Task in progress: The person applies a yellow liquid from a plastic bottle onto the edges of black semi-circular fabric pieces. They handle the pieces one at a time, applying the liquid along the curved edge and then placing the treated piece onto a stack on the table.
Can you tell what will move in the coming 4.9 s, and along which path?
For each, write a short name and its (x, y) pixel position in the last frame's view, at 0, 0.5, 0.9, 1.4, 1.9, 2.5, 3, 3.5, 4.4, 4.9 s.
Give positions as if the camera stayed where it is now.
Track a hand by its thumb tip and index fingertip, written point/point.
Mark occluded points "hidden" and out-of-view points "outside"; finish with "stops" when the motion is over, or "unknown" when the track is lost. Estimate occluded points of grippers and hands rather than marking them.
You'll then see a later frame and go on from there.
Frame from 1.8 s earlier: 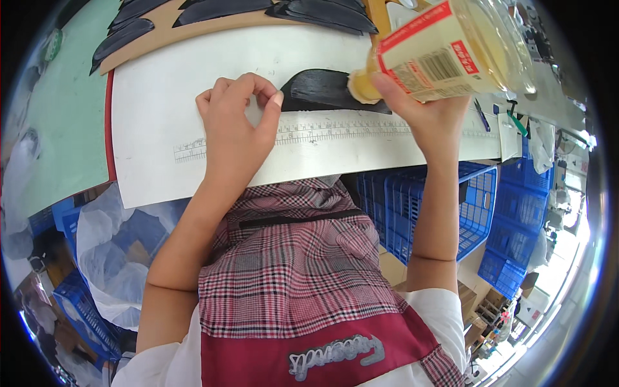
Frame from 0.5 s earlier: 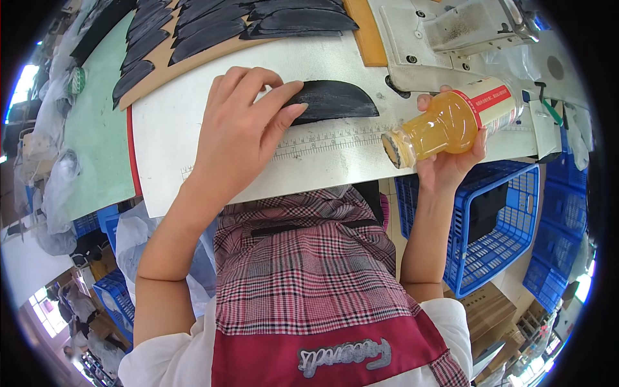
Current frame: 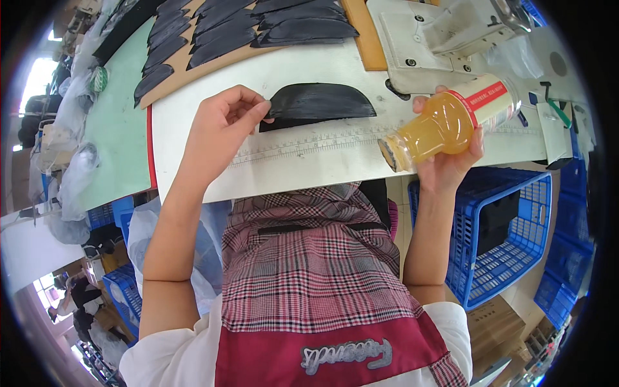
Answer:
plastic bottle of yellow liquid: (452, 121) (434, 128) (434, 102) (434, 109) (441, 113) (440, 104) (328, 24) (348, 35) (351, 21) (485, 111)
black semi-circular fabric piece: (321, 101) (316, 82) (198, 9) outside (224, 10) (210, 23) hidden hidden hidden hidden
left hand: (267, 105)/(265, 110) (260, 50)/(268, 62) (145, 14)/(168, 15) outside (195, 26)/(191, 26) (224, 86)/(220, 89) (271, 120)/(264, 115) (271, 121)/(267, 120) (273, 123)/(267, 123) (258, 118)/(260, 110)
right hand: (490, 133)/(444, 89) (462, 142)/(408, 95) (461, 124)/(409, 74) (464, 125)/(433, 80) (472, 121)/(438, 81) (475, 111)/(422, 76) (269, 102)/(295, 63) (293, 115)/(309, 69) (290, 86)/(311, 51) (509, 111)/(471, 81)

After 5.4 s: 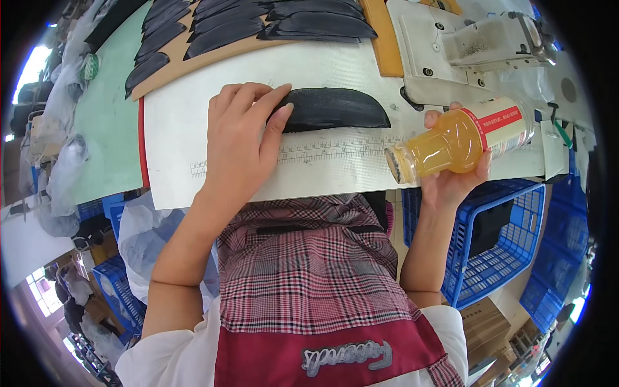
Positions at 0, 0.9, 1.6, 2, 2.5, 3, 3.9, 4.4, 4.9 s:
plastic bottle of yellow liquid: (462, 138) (462, 138) (458, 138) (457, 140) (454, 138) (454, 144) (448, 135) (454, 139) (452, 126)
black semi-circular fabric piece: (334, 108) (330, 107) (330, 107) (328, 109) (324, 107) (326, 109) outside (221, 7) (208, 18)
left hand: (284, 110)/(288, 90) (281, 96)/(281, 109) (281, 103)/(280, 109) (273, 119)/(269, 106) (276, 115)/(267, 104) (266, 101)/(270, 110) outside (187, 18)/(185, 23) (234, 101)/(229, 101)
right hand: (497, 159)/(460, 105) (498, 161)/(467, 105) (495, 161)/(456, 105) (495, 166)/(462, 105) (492, 160)/(458, 104) (491, 170)/(445, 108) (478, 159)/(445, 102) (484, 165)/(455, 105) (485, 137)/(433, 85)

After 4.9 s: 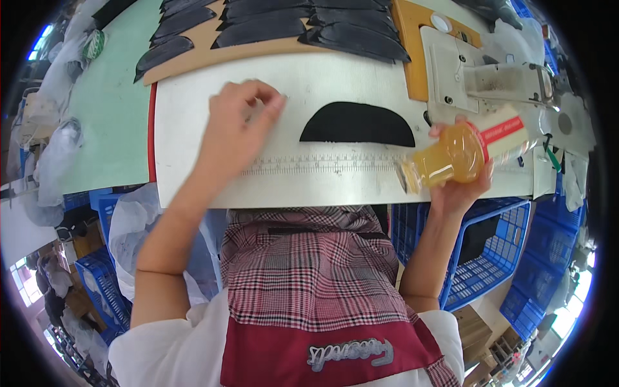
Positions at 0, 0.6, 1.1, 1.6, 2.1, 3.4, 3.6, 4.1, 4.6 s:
plastic bottle of yellow liquid: (468, 151) (400, 71) (492, 133) (390, 59) (499, 136) (472, 163) stops
left hand: (278, 100)/(270, 98) (314, 128)/(309, 124) (312, 128)/(305, 125) (313, 128)/(306, 126) (311, 129)/(306, 124) (322, 104)/(321, 116) (327, 108)/(324, 117) (311, 112)/(319, 107) (316, 117)/(307, 116)
right hand: (495, 163)/(455, 114) (323, 128)/(347, 80) (439, 140)/(461, 125) (333, 95)/(354, 73) (465, 138)/(478, 126) (498, 185)/(471, 134) (496, 186)/(472, 134) (496, 186)/(470, 134) (495, 184)/(466, 134)

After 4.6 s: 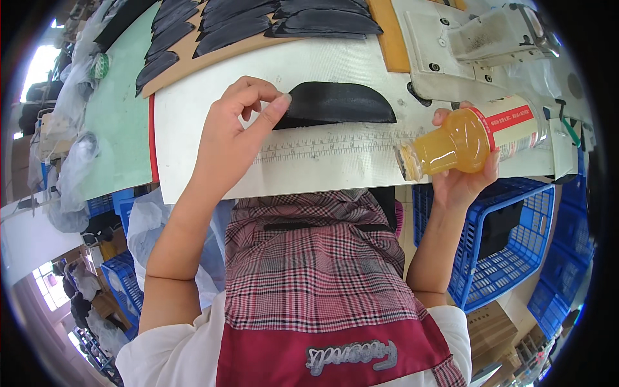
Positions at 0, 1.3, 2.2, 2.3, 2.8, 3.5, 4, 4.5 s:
plastic bottle of yellow liquid: (472, 137) (451, 151) (434, 133) (436, 134) (436, 133) (442, 126) (440, 112) (353, 48)
black semi-circular fabric piece: (337, 104) (277, 83) (239, 8) (239, 11) (238, 18) stops
left hand: (283, 106)/(278, 107) (194, 54)/(248, 49) (199, 3)/(211, 5) (200, 21)/(201, 24) (193, 32)/(187, 34) (280, 113)/(290, 102) (271, 120)/(270, 118) (285, 115)/(280, 115)
right hand: (504, 160)/(465, 104) (462, 185)/(428, 130) (466, 164)/(419, 101) (462, 166)/(424, 102) (461, 164)/(426, 99) (475, 146)/(421, 94) (454, 136)/(417, 77) (280, 125)/(295, 76)

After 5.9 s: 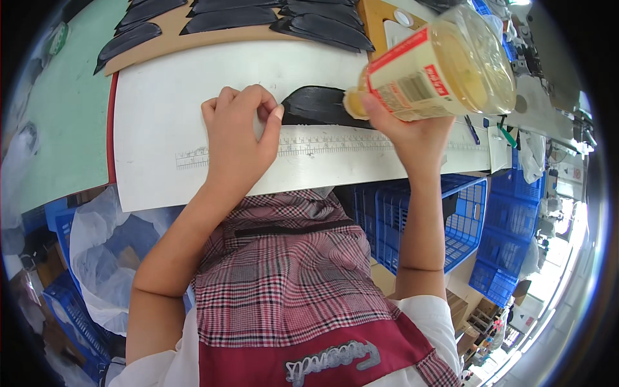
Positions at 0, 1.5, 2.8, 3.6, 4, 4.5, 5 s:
plastic bottle of yellow liquid: (433, 73) (434, 144) (435, 146) (435, 146) (436, 141) (422, 96) (421, 102)
black semi-circular fabric piece: (319, 105) (319, 105) (322, 110) (352, 60) outside (158, 7) outside
left hand: (277, 115)/(271, 114) (289, 108)/(286, 85) (289, 110)/(274, 93) (359, 42)/(354, 55) outside (115, 7)/(136, 10) outside
right hand: (364, 101)/(391, 73) (461, 161)/(430, 117) (465, 167)/(434, 118) (460, 162)/(425, 114) (455, 170)/(415, 110) (451, 116)/(403, 74) (451, 119)/(406, 79)

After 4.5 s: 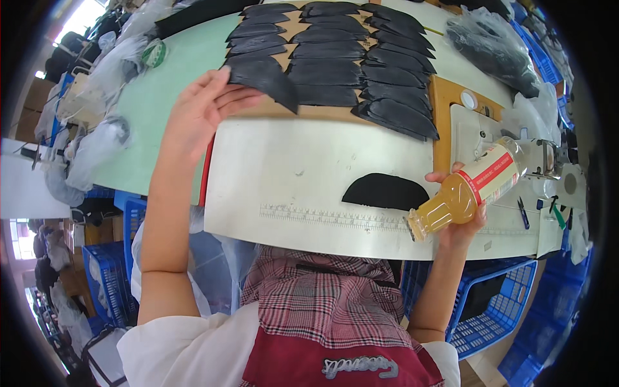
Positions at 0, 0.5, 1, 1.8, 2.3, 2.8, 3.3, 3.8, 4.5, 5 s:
plastic bottle of yellow liquid: (469, 188) (468, 193) (470, 195) (431, 159) (505, 209) (442, 147) (514, 233) (481, 223) stops
black semi-circular fabric piece: (263, 79) (326, 72) (316, 103) stops
black semi-circular fabric piece: (385, 192) (385, 192) (385, 192) (385, 192) (385, 192) (385, 192) (385, 192) (385, 192) (399, 193) (401, 194)
left hand: (226, 69)/(245, 75) (282, 56)/(297, 65) (272, 107)/(267, 106) (352, 188)/(348, 185) (347, 187)/(344, 186) (351, 188)/(347, 188) (346, 183)/(346, 173) (367, 194)/(365, 171) (370, 195)/(369, 181) (373, 180)/(369, 184)
right hand: (489, 210)/(459, 164) (489, 212)/(462, 168) (489, 210)/(463, 165) (365, 194)/(389, 171) (470, 212)/(491, 198) (379, 177)/(403, 150) (515, 237)/(511, 207) (502, 237)/(478, 198) (503, 239)/(480, 198) (499, 244)/(476, 202)

